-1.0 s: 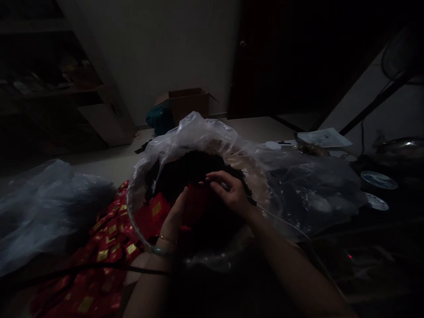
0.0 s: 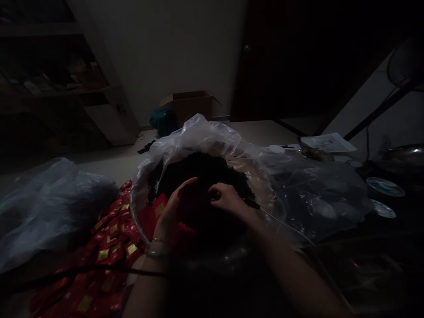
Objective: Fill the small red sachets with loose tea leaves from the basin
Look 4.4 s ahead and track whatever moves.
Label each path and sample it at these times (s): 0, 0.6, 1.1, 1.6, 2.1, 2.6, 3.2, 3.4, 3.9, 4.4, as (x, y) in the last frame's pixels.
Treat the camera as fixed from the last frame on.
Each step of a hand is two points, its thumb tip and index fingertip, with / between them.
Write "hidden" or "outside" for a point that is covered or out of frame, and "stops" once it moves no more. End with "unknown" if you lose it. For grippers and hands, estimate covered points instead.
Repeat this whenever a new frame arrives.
red sachet with gold label: (193, 200) (202, 201) (199, 208) (209, 201) (210, 204) (208, 204) (206, 210) (201, 205) (199, 206) (206, 212)
black corded heat sealer: (248, 201) (248, 201) (248, 201) (248, 201) (248, 201) (248, 201) (248, 201) (243, 193) (240, 190) (223, 195)
left hand: (184, 190)/(195, 180) (201, 190)/(204, 185) unknown
right hand: (213, 200)/(207, 195) (215, 186)/(211, 178) (205, 193)/(204, 193) (209, 189)/(211, 191) (208, 196)/(214, 202) (210, 190)/(209, 186) (207, 190)/(207, 191) (225, 189)/(225, 183) (231, 192)/(231, 189) (219, 200)/(214, 195)

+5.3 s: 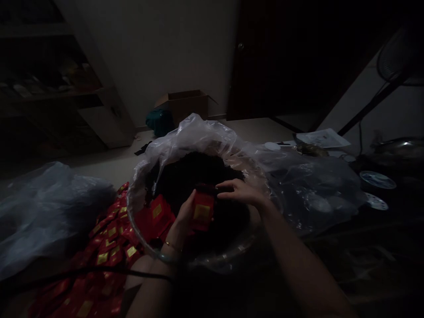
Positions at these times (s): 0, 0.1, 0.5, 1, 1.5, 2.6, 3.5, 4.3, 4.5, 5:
left hand: (195, 189)/(209, 201) (195, 190)/(209, 201) (196, 190)/(209, 199) (192, 186)/(207, 192) (200, 190)/(203, 195) (198, 192)/(201, 196) unknown
right hand: (217, 196)/(213, 188) (216, 196)/(211, 189) (215, 194)/(211, 188) (216, 194)/(211, 189) (213, 198)/(209, 193) (205, 190)/(206, 194) (212, 174)/(212, 180) (206, 186)/(207, 190) (205, 190)/(206, 195) (208, 188)/(209, 191)

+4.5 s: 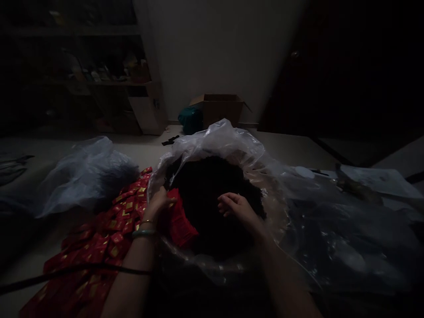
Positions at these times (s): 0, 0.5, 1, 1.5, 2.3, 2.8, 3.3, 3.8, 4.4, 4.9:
red sachet with gold label: (172, 201) (170, 200) (193, 188) (214, 197) (216, 201) (205, 205) (206, 203) (208, 205) (208, 207) (204, 195)
left hand: (176, 200)/(169, 187) (175, 198)/(167, 192) (190, 189)/(190, 188) (210, 193)/(216, 193) (212, 199)/(216, 209) (208, 203)/(207, 208) (211, 206)/(214, 199) (210, 215)/(214, 201) (208, 219)/(216, 206) (204, 190)/(212, 199)
right hand: (219, 197)/(219, 201) (223, 195)/(223, 198) (220, 193)/(220, 185) (221, 192)/(219, 180) (217, 200)/(217, 201) (211, 208)/(209, 207) (206, 214)/(208, 219) (212, 201)/(209, 217) (211, 203)/(214, 221) (228, 187)/(221, 184)

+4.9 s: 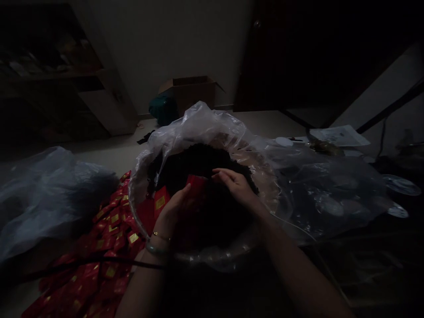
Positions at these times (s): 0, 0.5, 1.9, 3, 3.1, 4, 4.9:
red sachet with gold label: (193, 193) (189, 192) (195, 199) (199, 191) (198, 194) (203, 198) (202, 200)
left hand: (193, 184)/(204, 191) (187, 184)/(198, 189) (202, 196)/(205, 193) (188, 184)/(198, 186) (189, 183)/(200, 185) (199, 201)/(203, 200) (203, 190)/(201, 205)
right hand: (218, 174)/(210, 173) (214, 211)/(201, 197) (214, 191)/(206, 181) (208, 181)/(208, 183) (201, 191)/(200, 192) (201, 190)/(199, 202) (196, 196)/(203, 211)

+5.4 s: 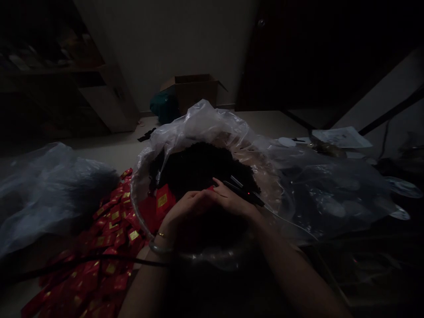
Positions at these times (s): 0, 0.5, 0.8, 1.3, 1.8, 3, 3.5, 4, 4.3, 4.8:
red sachet with gold label: (207, 199) (185, 189) (181, 188) (181, 187) (193, 188) (184, 188) (182, 189) (188, 192) (191, 193) (196, 193)
left hand: (208, 191)/(212, 200) (178, 173)/(195, 180) (172, 173)/(190, 177) (173, 174)/(188, 177) (195, 181)/(199, 190) (173, 170)/(192, 177) (168, 173)/(186, 177) unknown
right hand: (203, 192)/(208, 207) (215, 236)/(194, 209) (206, 220)/(194, 207) (211, 207)/(200, 194) (214, 182)/(214, 176) (210, 194)/(206, 181) (203, 212)/(194, 199) (211, 193)/(205, 185) (218, 184)/(214, 176) (219, 184)/(209, 173)

